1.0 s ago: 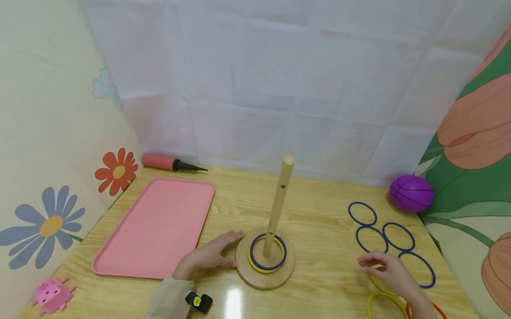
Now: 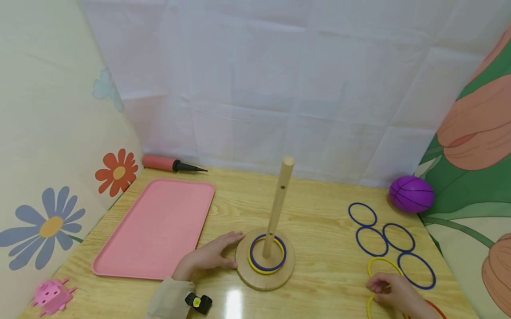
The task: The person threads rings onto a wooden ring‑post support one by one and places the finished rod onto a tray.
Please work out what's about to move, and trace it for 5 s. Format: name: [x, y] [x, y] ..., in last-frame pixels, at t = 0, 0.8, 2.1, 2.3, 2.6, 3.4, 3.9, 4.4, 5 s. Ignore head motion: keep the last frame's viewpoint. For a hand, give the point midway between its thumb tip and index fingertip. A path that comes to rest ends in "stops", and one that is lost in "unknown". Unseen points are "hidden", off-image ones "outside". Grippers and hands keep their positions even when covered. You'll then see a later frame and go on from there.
yellow plastic ring: [386, 312] [365, 304] [340, 258] [332, 243] [320, 225] [284, 174] [279, 191] [276, 212] [271, 242]
right hand: [352, 290] [341, 282] [327, 234] [323, 221] [314, 203] [290, 166] [283, 183] [277, 202] [267, 226]

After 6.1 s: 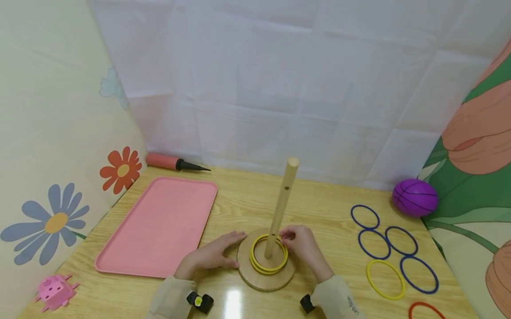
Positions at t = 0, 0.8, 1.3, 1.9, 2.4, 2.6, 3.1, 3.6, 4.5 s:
yellow plastic ring: [386, 279] [386, 279] [386, 279] [386, 279] [386, 279] [386, 279] [386, 279] [378, 281] [373, 276]
right hand: [264, 237] [285, 231] [312, 231] [341, 236] [358, 247] [360, 250] [364, 258] [362, 262] [359, 259]

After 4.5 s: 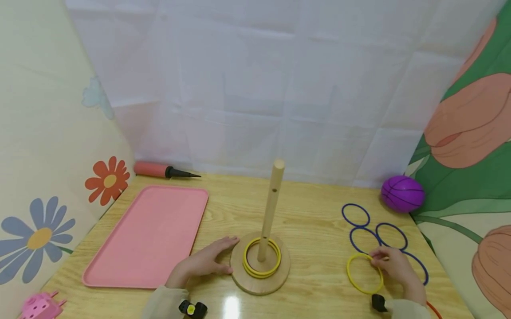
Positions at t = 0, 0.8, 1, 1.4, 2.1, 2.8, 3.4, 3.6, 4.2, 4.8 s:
yellow plastic ring: [365, 274] [351, 245] [347, 235] [339, 217] [309, 193] [284, 178] [279, 193] [277, 200] [275, 216] [270, 236]
right hand: [352, 257] [344, 233] [342, 223] [336, 205] [311, 183] [291, 175] [283, 189] [281, 193] [276, 207] [267, 222]

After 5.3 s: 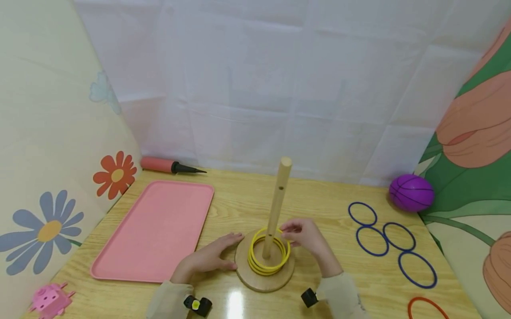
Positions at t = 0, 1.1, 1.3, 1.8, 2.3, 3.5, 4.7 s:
right hand: [265, 230] [261, 235] [262, 235] [284, 231] [330, 235] [397, 272] unknown

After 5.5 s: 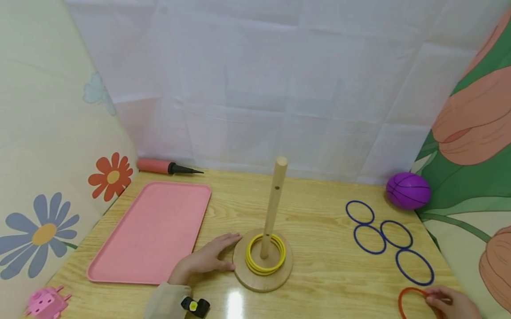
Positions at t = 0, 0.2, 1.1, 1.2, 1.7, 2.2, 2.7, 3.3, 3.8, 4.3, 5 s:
red plastic ring: [420, 308] [414, 300] [386, 256] [380, 249] [355, 229] [322, 218] [307, 191] [284, 180] [281, 201] [273, 230] [267, 250]

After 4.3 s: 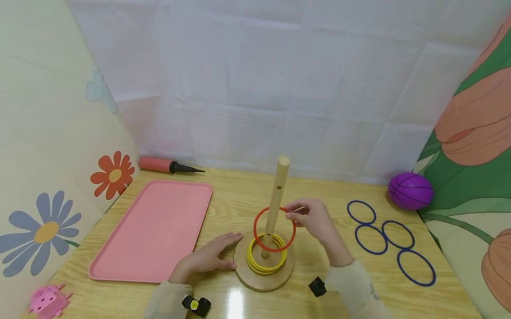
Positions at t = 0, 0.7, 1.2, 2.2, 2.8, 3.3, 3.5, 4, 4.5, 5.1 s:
red plastic ring: [275, 229] [269, 250] stops
blue plastic ring: [371, 239] [371, 239] [371, 239] [371, 239] [371, 239] [371, 239] [371, 239] [371, 239] [368, 242] [357, 238]
right hand: [268, 211] [259, 230] [256, 233] [265, 227] [295, 215] [331, 211] [341, 213] [355, 222] [351, 227] [344, 226]

